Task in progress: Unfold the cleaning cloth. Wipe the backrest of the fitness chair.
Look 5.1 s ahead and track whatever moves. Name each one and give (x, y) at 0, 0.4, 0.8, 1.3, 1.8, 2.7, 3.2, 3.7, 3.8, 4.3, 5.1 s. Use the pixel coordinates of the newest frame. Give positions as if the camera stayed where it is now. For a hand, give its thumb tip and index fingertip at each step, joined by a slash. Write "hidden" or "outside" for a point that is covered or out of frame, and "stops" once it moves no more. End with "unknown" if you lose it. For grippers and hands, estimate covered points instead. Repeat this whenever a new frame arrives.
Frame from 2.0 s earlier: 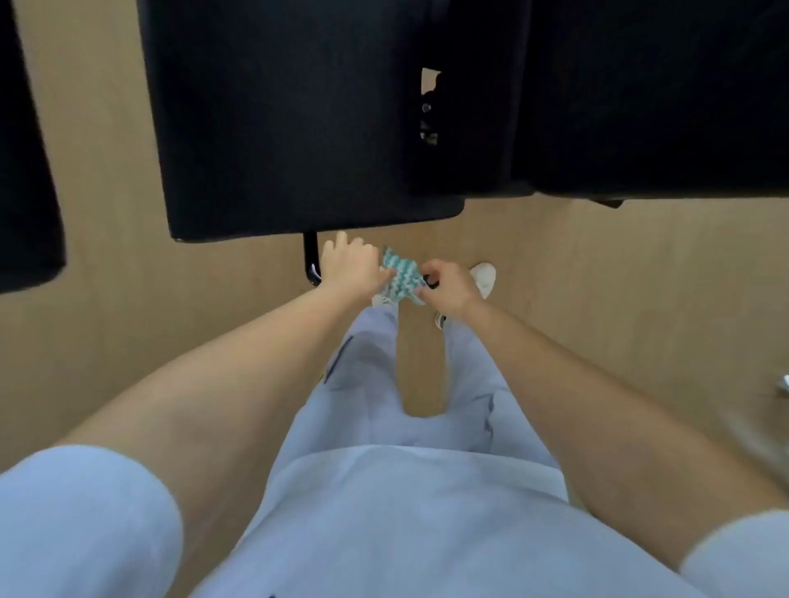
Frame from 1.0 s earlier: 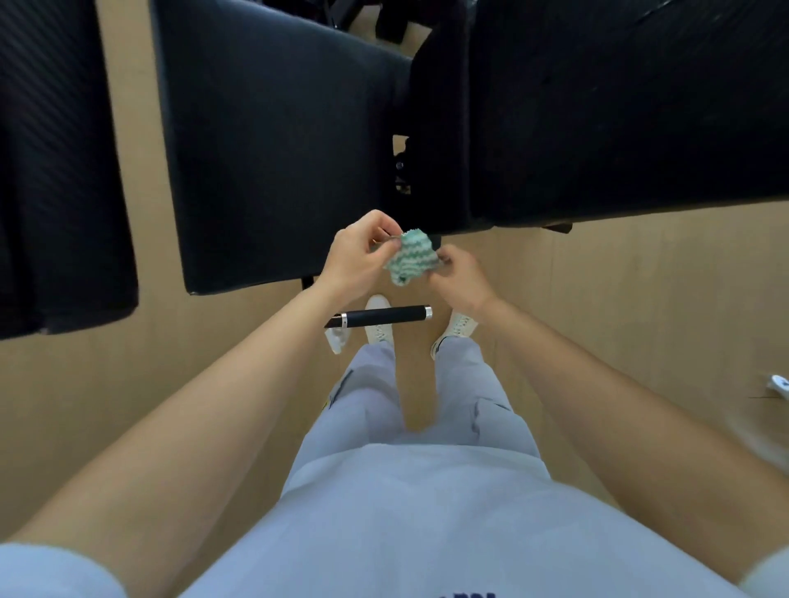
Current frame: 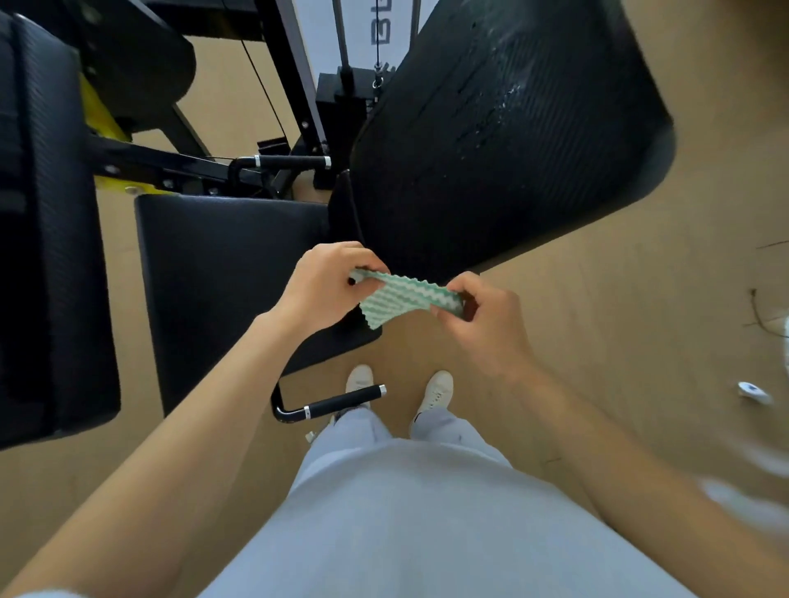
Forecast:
green and white striped cleaning cloth: (402, 296) (462, 256) (498, 224) (531, 173) (455, 177) (555, 145) (384, 253) (402, 211) (428, 182) (554, 45) (387, 167)
left hand: (379, 280)/(384, 271) (433, 212)/(419, 215) (501, 261)/(495, 203) (513, 214)/(524, 144) (439, 216)/(421, 173) (507, 204)/(504, 142) (393, 287)/(375, 256) (402, 249)/(389, 216) (424, 226)/(409, 185) (512, 138)/(510, 74) (412, 205)/(400, 167)
right hand: (432, 307)/(440, 305) (500, 271)/(511, 265) (589, 235)/(604, 250) (534, 224)/(574, 181) (446, 214)/(460, 149) (527, 195)/(581, 112) (389, 296)/(379, 249) (402, 253)/(404, 199) (424, 228)/(434, 169) (532, 84)/outside (404, 180)/(409, 154)

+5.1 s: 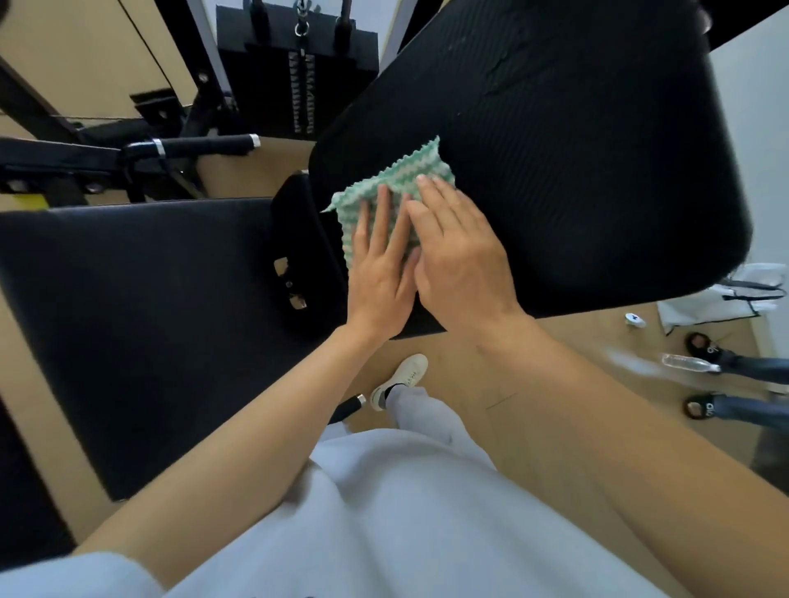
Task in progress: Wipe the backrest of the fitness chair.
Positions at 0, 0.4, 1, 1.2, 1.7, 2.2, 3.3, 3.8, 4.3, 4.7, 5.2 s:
green and white striped cleaning cloth: (390, 202) (500, 146) (506, 58) (465, 76) outside (348, 134) (343, 150) (383, 245) (383, 203) (375, 288) (358, 238)
left hand: (416, 241)/(397, 194) (553, 191)/(537, 119) (541, 91)/(523, 9) (517, 95)/(473, 25) (633, 16)/outside (372, 139)/(333, 114) (364, 135)/(330, 114) (423, 230)/(389, 226) (425, 202)/(400, 196) (399, 282)/(367, 272) (377, 210)/(341, 219)
right hand: (426, 232)/(423, 192) (651, 141)/(695, 69) (732, 88)/(718, 56) (722, 75)/(705, 54) (724, 49)/(707, 37) (521, 112)/(577, 4) (547, 87)/(568, 10) (536, 105)/(565, 23) (593, 261)/(741, 214) (551, 285)/(561, 273) (517, 291)/(528, 279)

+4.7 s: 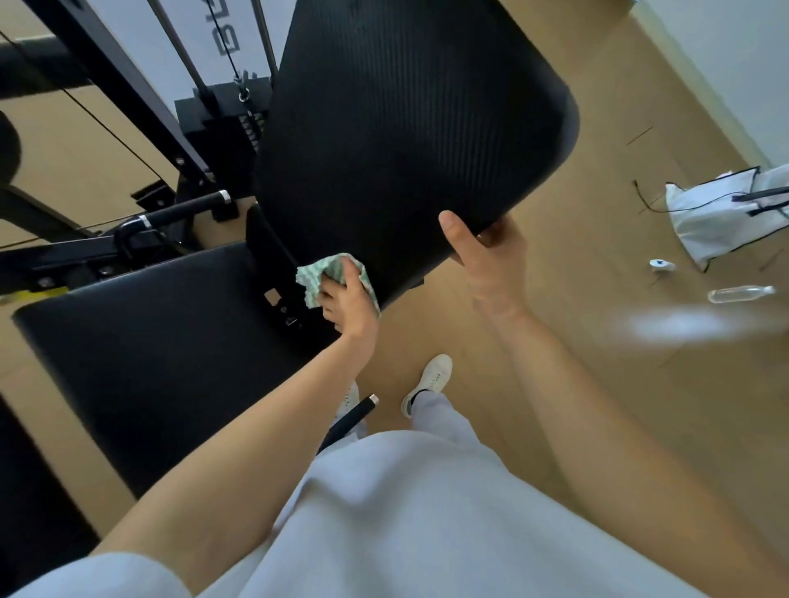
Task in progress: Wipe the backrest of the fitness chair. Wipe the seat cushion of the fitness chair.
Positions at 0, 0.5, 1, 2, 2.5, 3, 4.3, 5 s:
green and white striped cleaning cloth: (335, 281) (305, 240) (341, 291) (387, 281) (461, 184) (462, 190) outside outside
left hand: (352, 269)/(327, 270) (308, 209)/(290, 229) (335, 262)/(322, 290) (359, 244)/(358, 217) (373, 271)/(354, 228) (387, 256)/(354, 222) (498, 58)/(432, 38) outside
right hand: (440, 214)/(459, 206) (427, 234)/(440, 223) (424, 247)/(438, 231) (372, 270)/(428, 242) (504, 149)/(535, 156) (467, 178)/(506, 174) outside outside

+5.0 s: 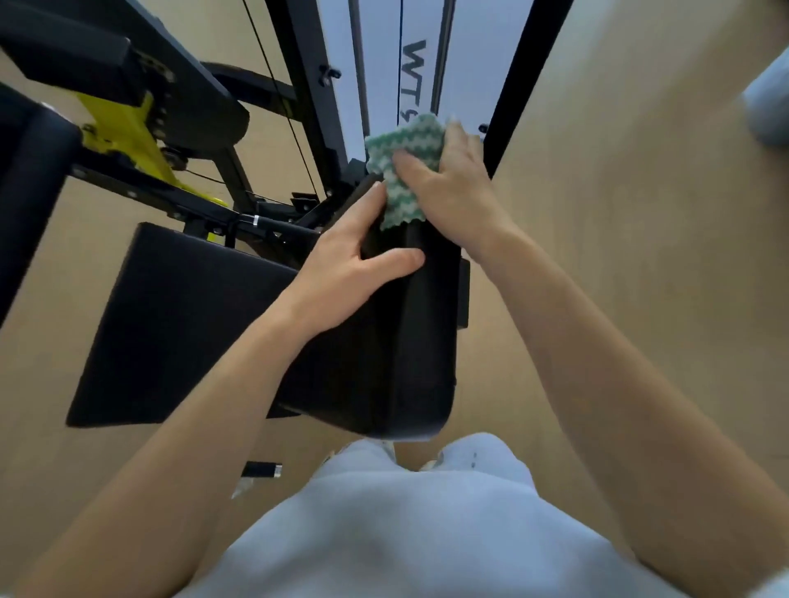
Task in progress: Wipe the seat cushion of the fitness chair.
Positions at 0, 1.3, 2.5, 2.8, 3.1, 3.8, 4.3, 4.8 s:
green and white striped cleaning cloth: (406, 166) (380, 149) (368, 171) (347, 191) (351, 187) (332, 221) (302, 252) (315, 235)
left hand: (423, 257)/(398, 185) (476, 142)/(398, 183) (423, 124)/(390, 162) (400, 120)/(406, 159) (354, 193)/(359, 211) (332, 241)/(321, 250) (321, 248)/(310, 259) (320, 247)/(311, 253)
right hand: (395, 150)/(435, 125) (386, 147)/(383, 172) (378, 143)/(343, 193) (351, 177)/(334, 226) (354, 182)/(342, 207) (331, 222)/(320, 235) (305, 244)/(302, 258) (311, 233)/(302, 246)

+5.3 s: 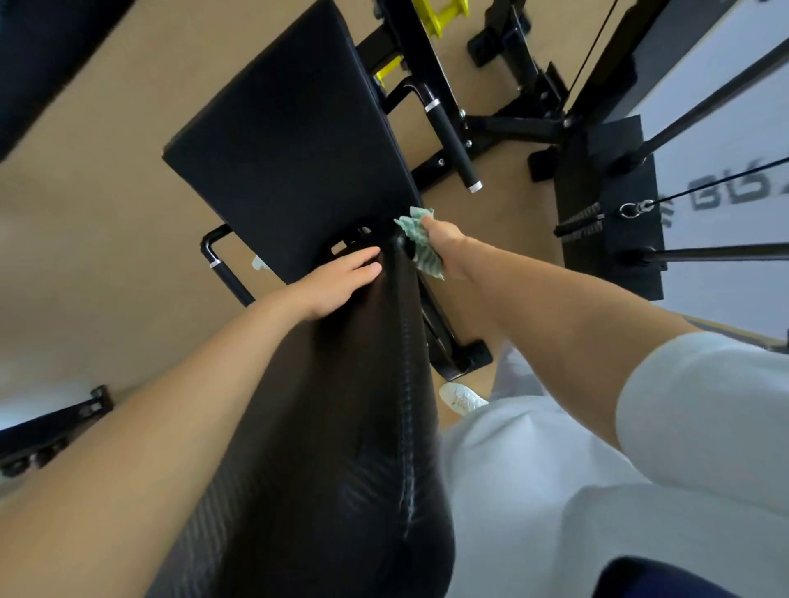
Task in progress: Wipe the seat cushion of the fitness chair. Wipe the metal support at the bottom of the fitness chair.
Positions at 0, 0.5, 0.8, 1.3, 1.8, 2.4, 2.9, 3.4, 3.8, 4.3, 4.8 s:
green and white striped cleaning cloth: (419, 239) (403, 217) (401, 213) (404, 287) outside (304, 583) (419, 344) (426, 283) (414, 253) (414, 211) (421, 242)
left hand: (379, 264)/(380, 247) (378, 261)/(378, 246) (377, 263)/(378, 247) (379, 374)/(384, 333) outside/(298, 589) (340, 590)/(273, 581) (390, 405)/(314, 408) (366, 334)/(303, 362) (362, 338)/(302, 365) unknown
right hand: (425, 218)/(414, 238) (401, 212)/(400, 233) (397, 240)/(390, 247) (419, 318)/(387, 316) outside (359, 589)/(310, 572) (430, 364)/(432, 348) (418, 289)/(406, 285) (418, 271)/(410, 260) (422, 217)/(394, 206) (410, 259)/(399, 246)

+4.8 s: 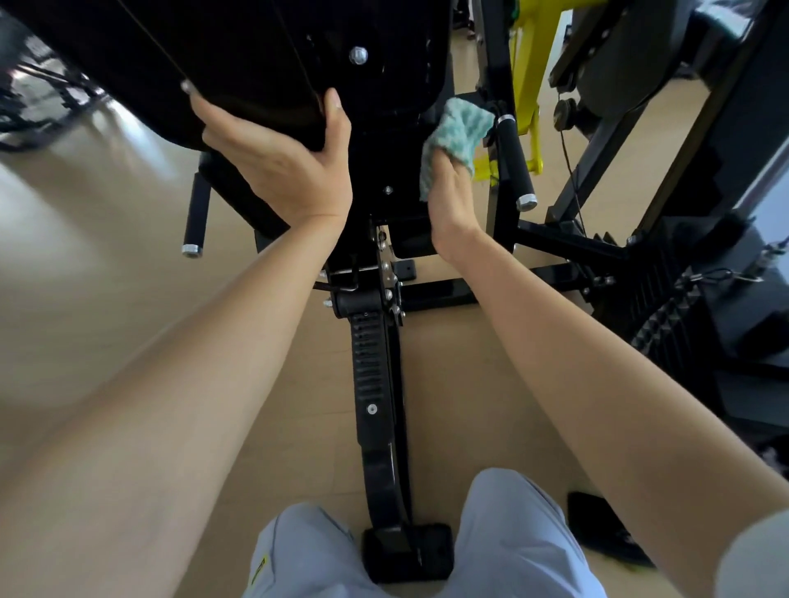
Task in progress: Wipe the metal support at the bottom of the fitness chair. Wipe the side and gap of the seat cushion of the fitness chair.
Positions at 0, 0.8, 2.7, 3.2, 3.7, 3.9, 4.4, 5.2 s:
green and white striped cleaning cloth: (455, 138) (389, 151) (204, 290) (289, 256) (224, 136) (208, 167) outside hidden
left hand: (309, 89)/(198, 119) (263, 161)/(246, 115) (169, 257)/(208, 263) (240, 235)/(281, 234) (155, 105)/(224, 110) (147, 108)/(217, 123) outside unknown
right hand: (431, 155)/(422, 146) (378, 195)/(378, 178) (215, 139)/(289, 135) (215, 113)/(321, 108) (204, 115)/(322, 92) (188, 109)/(308, 93) outside/(200, 12) unknown

